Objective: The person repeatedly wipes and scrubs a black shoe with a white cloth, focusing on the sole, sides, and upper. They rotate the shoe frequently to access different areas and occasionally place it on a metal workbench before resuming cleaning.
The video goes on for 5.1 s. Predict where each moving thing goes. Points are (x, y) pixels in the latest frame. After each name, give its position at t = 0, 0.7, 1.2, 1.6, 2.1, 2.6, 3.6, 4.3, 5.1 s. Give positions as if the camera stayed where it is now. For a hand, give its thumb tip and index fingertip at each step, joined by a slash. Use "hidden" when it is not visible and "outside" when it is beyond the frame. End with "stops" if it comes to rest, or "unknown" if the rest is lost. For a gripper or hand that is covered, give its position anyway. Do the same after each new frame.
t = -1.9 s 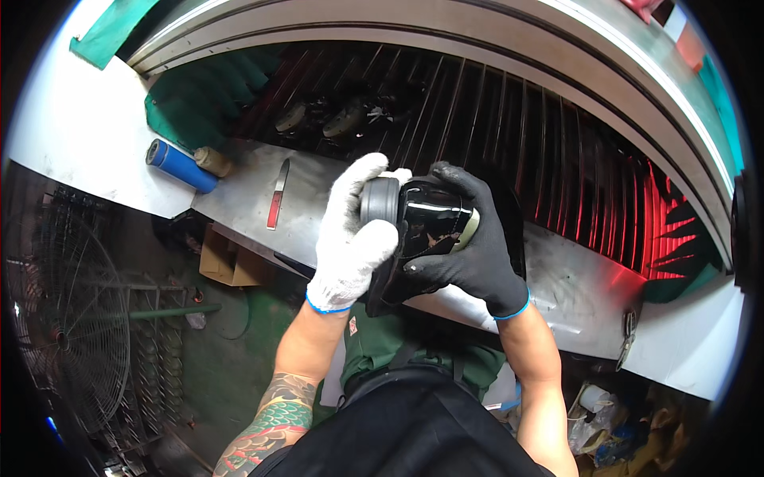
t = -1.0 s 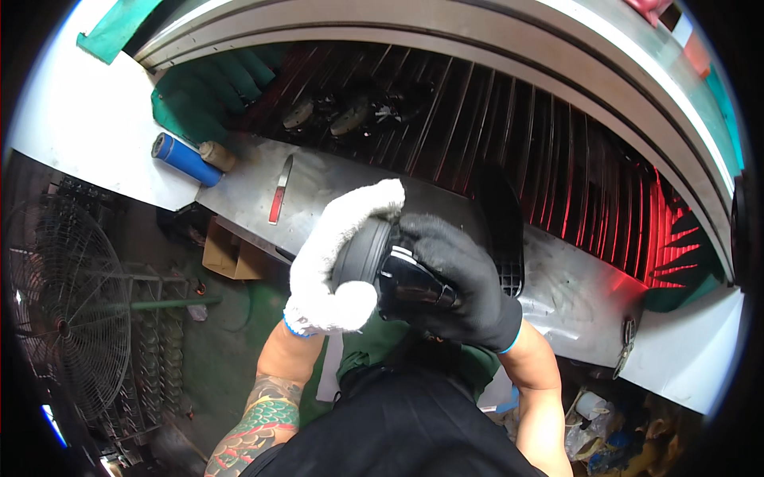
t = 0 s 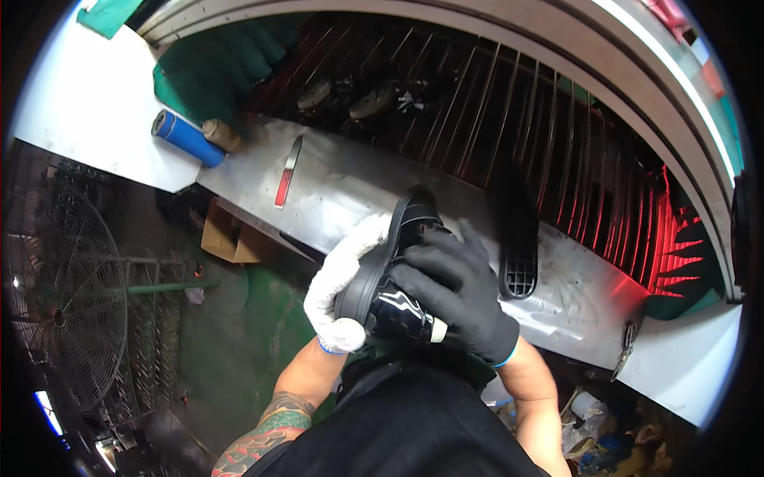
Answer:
glossy black lace-up shoe: (401, 280) (405, 283) (352, 282) (410, 330) (449, 366) (459, 356) (395, 276) (458, 318) (462, 330)
left hand: (355, 343)/(356, 257) (384, 328)/(372, 290) (327, 344)/(328, 286) (350, 399)/(364, 327) (407, 378)/(443, 351) (417, 365)/(452, 336) (371, 339)/(366, 283) (422, 316)/(429, 299) (431, 268)/(440, 271)
right hand: (415, 309)/(406, 258) (407, 334)/(401, 309) (384, 271)/(378, 285) (455, 308)/(449, 290) (495, 375)/(487, 355) (490, 363)/(488, 349) (416, 294)/(417, 292) (451, 385)/(449, 344) (471, 392)/(455, 343)

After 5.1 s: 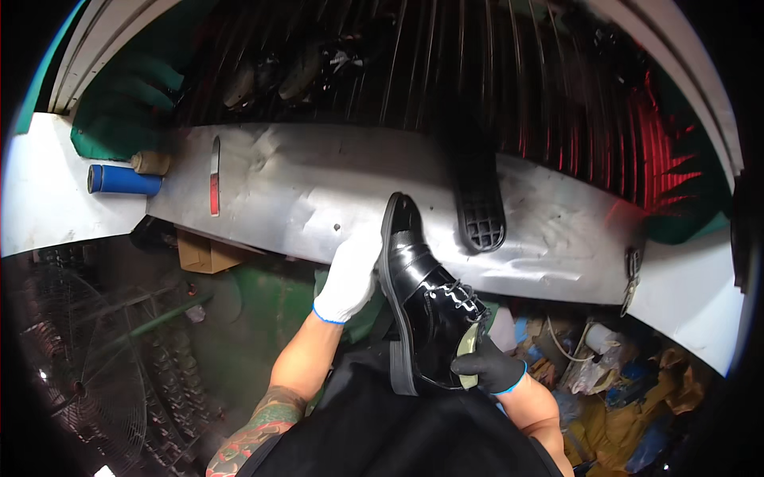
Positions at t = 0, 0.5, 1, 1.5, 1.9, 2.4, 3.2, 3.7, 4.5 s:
glossy black lace-up shoe: (427, 298) (508, 82) hidden hidden hidden hidden hidden hidden hidden
glossy black lace-up shoe: (328, 66) (328, 66) (328, 66) (328, 66) (337, 60) (306, 145) (327, 243) (340, 247) (340, 252)
black rubber sole: (473, 181) (473, 181) (473, 181) (473, 181) (473, 181) (472, 175) (386, 177) (379, 177) (379, 187)
black rubber sole: hidden hidden hidden hidden (544, 177) (535, 200) stops
left hand: (375, 238)/(390, 236) (355, 238)/(351, 231) (358, 243)/(352, 235) (353, 229)/(347, 225) (324, 107)/(314, 65) (293, 210)/(336, 163) (348, 305)/(309, 263) (354, 297)/(326, 259) (349, 301)/(320, 264)
right hand: (452, 367)/(427, 311) (525, 133)/(513, 111) (416, 14)/(425, 1) (444, 9)/outside (568, 239)/(575, 226) (495, 141)/(496, 119) (376, 240)/(372, 118) (384, 261)/(363, 149) (385, 268)/(355, 161)

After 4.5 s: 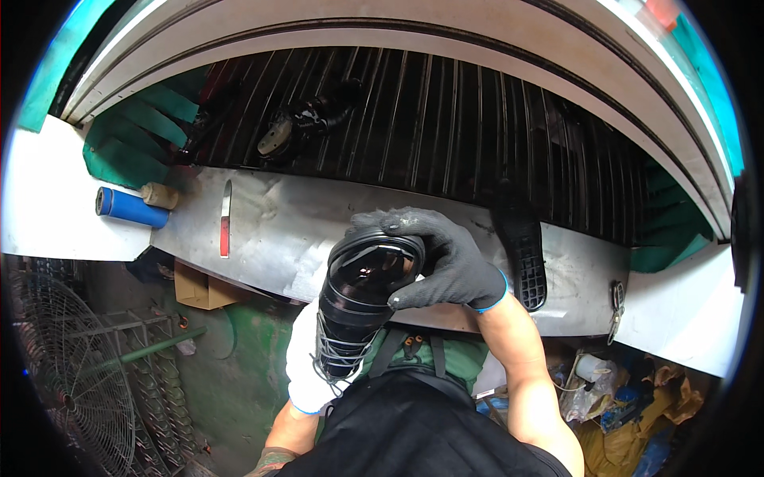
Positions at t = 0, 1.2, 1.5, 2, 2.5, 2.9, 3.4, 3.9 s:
glossy black lace-up shoe: (361, 301) (316, 287) (344, 308) (373, 292) (373, 332) (377, 318) (364, 316) (338, 311)
black rubber sole: (384, 242) (353, 274) (385, 278) (352, 271) (355, 320) (355, 317) (337, 313) (288, 288)
left hand: (354, 342)/(330, 309) (344, 362)/(313, 312) (351, 384)/(306, 314) (356, 353)/(356, 317) (369, 353)/(356, 284) (354, 275)/(347, 241) (299, 223)/(288, 202) (341, 309)/(252, 231)
right hand: (395, 313)/(373, 225) (363, 334)/(353, 269) (409, 262)/(358, 242) (390, 287)/(389, 243) (385, 341)/(363, 292) (377, 317)/(375, 271) (354, 322)/(385, 254) (374, 307)/(374, 262)

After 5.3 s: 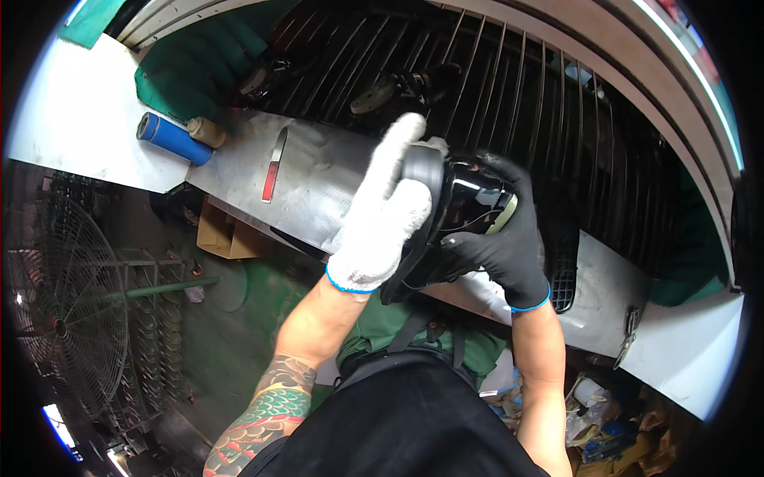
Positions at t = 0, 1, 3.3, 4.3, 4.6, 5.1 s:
glossy black lace-up shoe: (460, 215) (446, 247) (424, 275) (383, 289) (402, 276) (425, 275)
black rubber sole: (420, 215) (399, 230) (397, 269) (373, 240) (384, 227) (366, 228)
left hand: (408, 189)/(405, 126) (407, 246)/(408, 158) (394, 283)/(394, 281) (311, 249)/(347, 225) (351, 247)/(385, 209) (393, 298)/(399, 207)
right hand: (438, 247)/(477, 158) (414, 304)/(463, 202) (427, 328)/(413, 298) (417, 340)/(399, 269) (436, 332)/(433, 254) (455, 330)/(458, 248)

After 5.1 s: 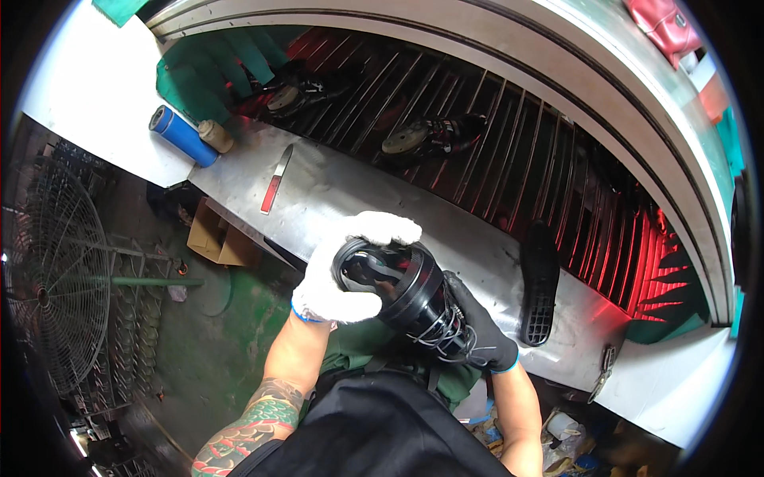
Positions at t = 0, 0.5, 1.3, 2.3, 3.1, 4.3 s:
glossy black lace-up shoe: (408, 296) (412, 328) (411, 327) hidden hidden hidden
glossy black lace-up shoe: (432, 135) (432, 135) (432, 135) (432, 135) (432, 135) (316, 265)
black rubber sole: (358, 247) (383, 323) (381, 326) hidden hidden hidden
black rubber sole: (538, 284) (538, 284) (538, 284) (538, 284) (538, 284) (413, 222)
black rubber sole: hidden hidden hidden hidden (533, 234) (484, 221)
left hand: (377, 312)/(391, 230) (366, 212)/(375, 206) (382, 263)/(383, 268) (386, 286)/(385, 277) (394, 201)/(397, 164) (338, 329)/(322, 273)
right hand: (433, 352)/(442, 275) (413, 379)/(406, 362) (417, 385)/(403, 355) (479, 101)/(491, 86) (517, 306)/(530, 275) (442, 201)/(447, 177)

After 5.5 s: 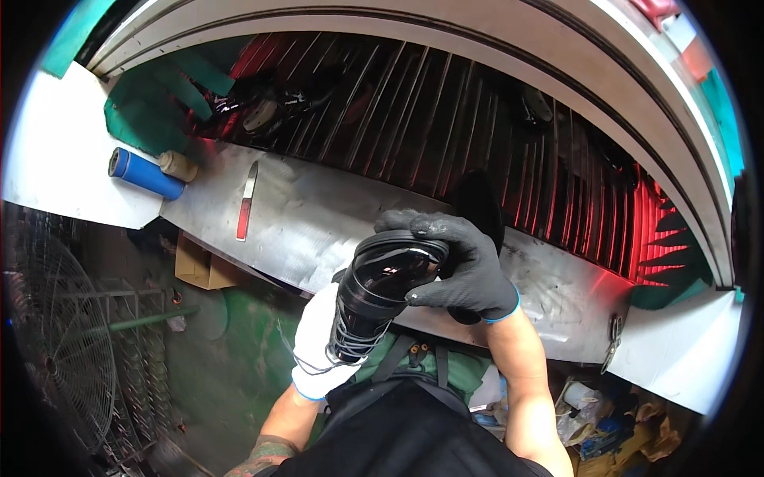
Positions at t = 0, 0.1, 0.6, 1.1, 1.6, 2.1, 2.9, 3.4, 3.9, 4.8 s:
glossy black lace-up shoe: (376, 296) (377, 295) (374, 298) (343, 286) (336, 284) (335, 280) (383, 285) (393, 332) (387, 341) (404, 334)
black rubber sole: (400, 241) (400, 241) (399, 243) (388, 262) (373, 265) (378, 271) (367, 273) (375, 316) (371, 321) (380, 334)
left hand: (372, 327)/(351, 288) (376, 326)/(354, 287) (366, 335)/(343, 291) (358, 370)/(324, 297) (353, 359)/(336, 293) (358, 352)/(326, 298) (368, 346)/(380, 328) (381, 356)/(374, 297) (401, 325)/(388, 273) (390, 342)/(384, 287)
right hand: (409, 309)/(404, 226) (408, 308)/(403, 225) (406, 313)/(392, 224) (382, 330)/(369, 208) (382, 311)/(384, 248) (382, 338)/(369, 267) (384, 303)/(389, 254) (411, 349)/(379, 301) (393, 356)/(385, 282) (415, 338)/(392, 283)

